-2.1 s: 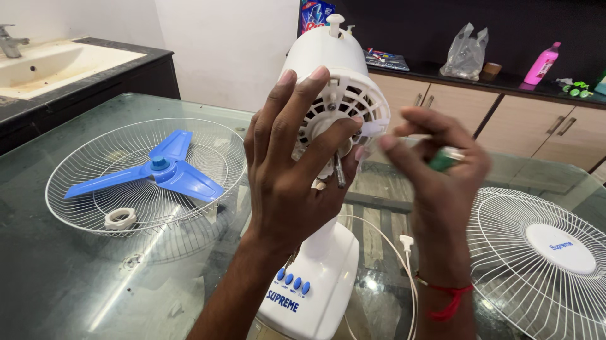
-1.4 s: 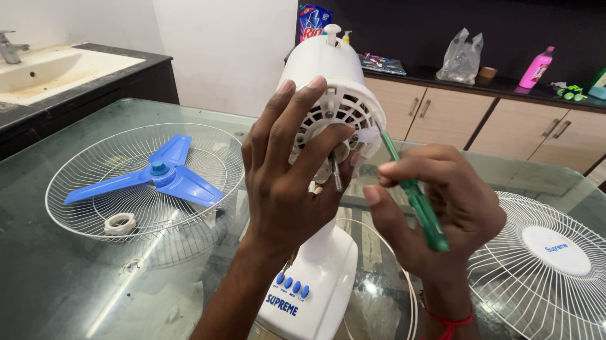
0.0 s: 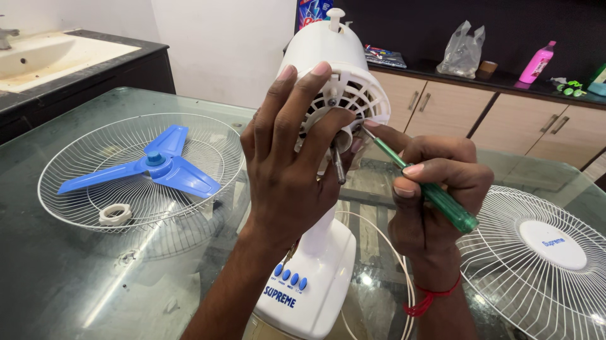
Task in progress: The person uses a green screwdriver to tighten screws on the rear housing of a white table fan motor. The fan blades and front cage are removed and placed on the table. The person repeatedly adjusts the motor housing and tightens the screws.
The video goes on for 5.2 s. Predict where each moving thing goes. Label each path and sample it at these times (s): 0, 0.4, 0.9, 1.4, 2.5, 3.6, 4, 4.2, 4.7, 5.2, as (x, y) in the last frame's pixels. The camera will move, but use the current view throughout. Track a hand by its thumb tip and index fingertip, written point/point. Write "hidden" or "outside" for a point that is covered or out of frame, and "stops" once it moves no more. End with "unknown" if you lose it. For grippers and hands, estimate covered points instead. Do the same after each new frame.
green screwdriver: (422, 181) (416, 183) (410, 185) (389, 176) (397, 184) (396, 184) (399, 182) (404, 180) (402, 183) (395, 188)
right hand: (401, 187)/(423, 165) (387, 185)/(411, 166) (369, 174)/(403, 167) (362, 182)/(420, 201) (432, 208)/(414, 166) (378, 184)/(426, 186) (385, 191)/(422, 190) (387, 180)/(450, 216) (380, 175)/(446, 209) (432, 219)/(403, 171)

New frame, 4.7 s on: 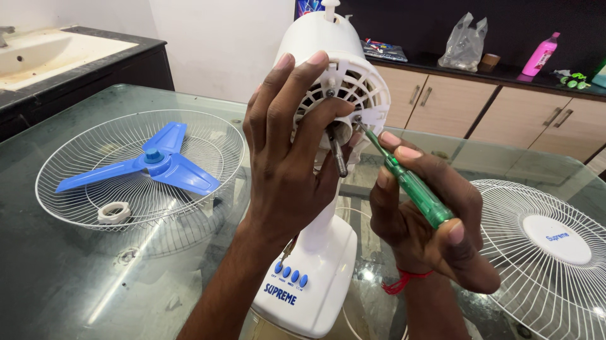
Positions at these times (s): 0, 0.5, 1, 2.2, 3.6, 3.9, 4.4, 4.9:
right hand: (381, 170)/(451, 204) (436, 214)/(404, 165) (444, 227)/(394, 158) (393, 197)/(411, 162) (397, 180)/(441, 172) (385, 179)/(446, 189) (395, 177)/(467, 188) (387, 180)/(460, 198)

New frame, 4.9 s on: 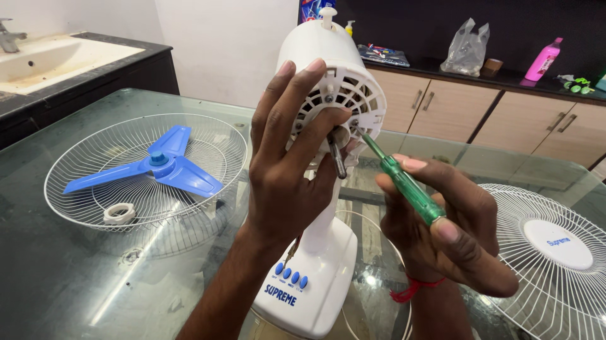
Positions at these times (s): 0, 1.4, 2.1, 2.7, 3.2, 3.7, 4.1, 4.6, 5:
green screwdriver: (401, 179) (389, 187) (397, 182) (397, 183) (394, 186) (379, 189) (393, 189) (389, 185) (393, 183)
left hand: (342, 136)/(346, 115) (352, 138)/(345, 119) (352, 141)/(346, 118) (350, 146)/(346, 121) (350, 147)/(347, 119) (347, 145)/(346, 117) (342, 146)/(346, 120) stops
right hand: (383, 185)/(451, 202) (371, 184)/(426, 217) (378, 185)/(442, 215) (377, 190)/(441, 221) (373, 183)/(438, 227) (353, 181)/(403, 222) (376, 172)/(435, 207) (371, 184)/(425, 213) (372, 169)/(432, 209)

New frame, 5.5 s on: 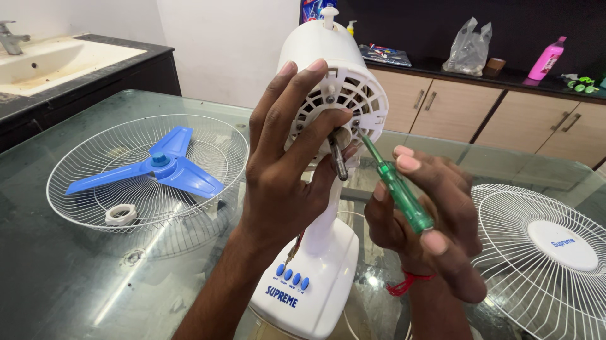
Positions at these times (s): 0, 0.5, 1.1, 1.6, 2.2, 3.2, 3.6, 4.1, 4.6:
green screwdriver: (395, 184) (391, 185) (400, 182) (402, 181) (398, 179) (398, 171) (404, 154) (396, 140) (384, 136)
white table fan with motor housing: (331, 92) (332, 91) (334, 90) (330, 89) (332, 88) (327, 87) (316, 91) (326, 94) (327, 94)
small metal screw: (355, 124) (358, 122) (361, 121) (358, 120) (360, 119) (359, 115) (355, 114) (365, 115) (362, 119)
left hand: (340, 144)/(348, 116) (339, 147)/(346, 115) (347, 154)/(290, 83) (325, 146)/(283, 82) (325, 145)/(289, 78) (306, 135)/(284, 80) (305, 144)/(275, 81) (314, 155)/(304, 81) (308, 151)/(303, 80)
right hand: (378, 180)/(435, 226) (374, 178)/(428, 215) (381, 179)/(447, 225) (385, 174)/(452, 203) (386, 191)/(437, 210) (383, 177)/(409, 180) (399, 159)/(420, 164) (409, 175)/(409, 140) (421, 175)/(399, 143)

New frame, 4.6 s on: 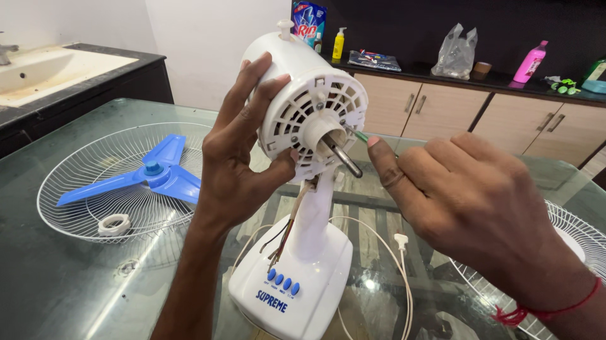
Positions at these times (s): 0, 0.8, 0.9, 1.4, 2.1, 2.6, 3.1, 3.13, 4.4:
green screwdriver: (364, 138) (404, 163) (419, 159) (471, 264) (524, 331) (512, 334) (472, 316) (472, 316) (476, 201)
white table fan with motor housing: (308, 99) (310, 99) (307, 96) (308, 105) (318, 157) (323, 170) (337, 175) (337, 175) (330, 129)
left hand: (293, 154)/(284, 86) (290, 155)/(283, 87) (289, 153)/(280, 87) (284, 148)/(253, 99) (282, 168)/(268, 150) (289, 180)/(279, 163) (293, 179)/(288, 164) (293, 178)/(288, 164) (301, 152)/(288, 146)
right hand: (399, 174)/(377, 144) (386, 165)/(390, 148) (409, 162)/(412, 154) (448, 274)/(458, 261) (505, 337)/(504, 329) outside/(477, 315) (452, 328)/(458, 321) (453, 328)/(457, 321) (406, 200)/(415, 183)

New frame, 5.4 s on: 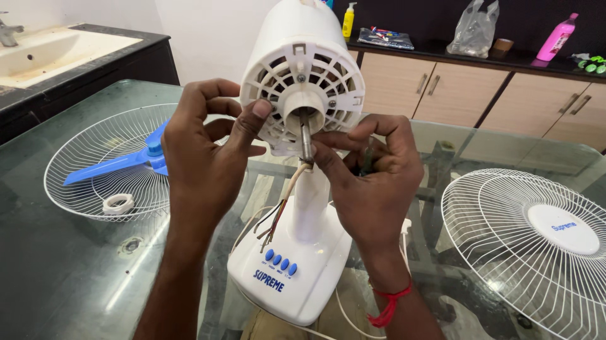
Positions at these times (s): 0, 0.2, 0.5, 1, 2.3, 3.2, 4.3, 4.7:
green screwdriver: (366, 159) (374, 159) (377, 154) (396, 144) (417, 136) (390, 154) (378, 167) (373, 172)
white table fan with motor housing: (302, 71) (302, 73) (304, 74) (301, 74) (299, 76) (291, 77) (285, 80) (283, 79)
left hand: (266, 104)/(242, 94) (270, 111)/(246, 98) (291, 150)/(248, 100) (305, 144)/(245, 82) (303, 132)/(279, 79) (303, 139)/(283, 75) (301, 139)/(280, 77) (297, 139)/(280, 77)
right hand: (317, 144)/(353, 131) (315, 144)/(352, 133) (316, 140)/(359, 129) (327, 137)/(361, 129) (403, 131)/(438, 113) (382, 152)/(424, 149) (364, 167)/(408, 167) (351, 165)/(404, 170)

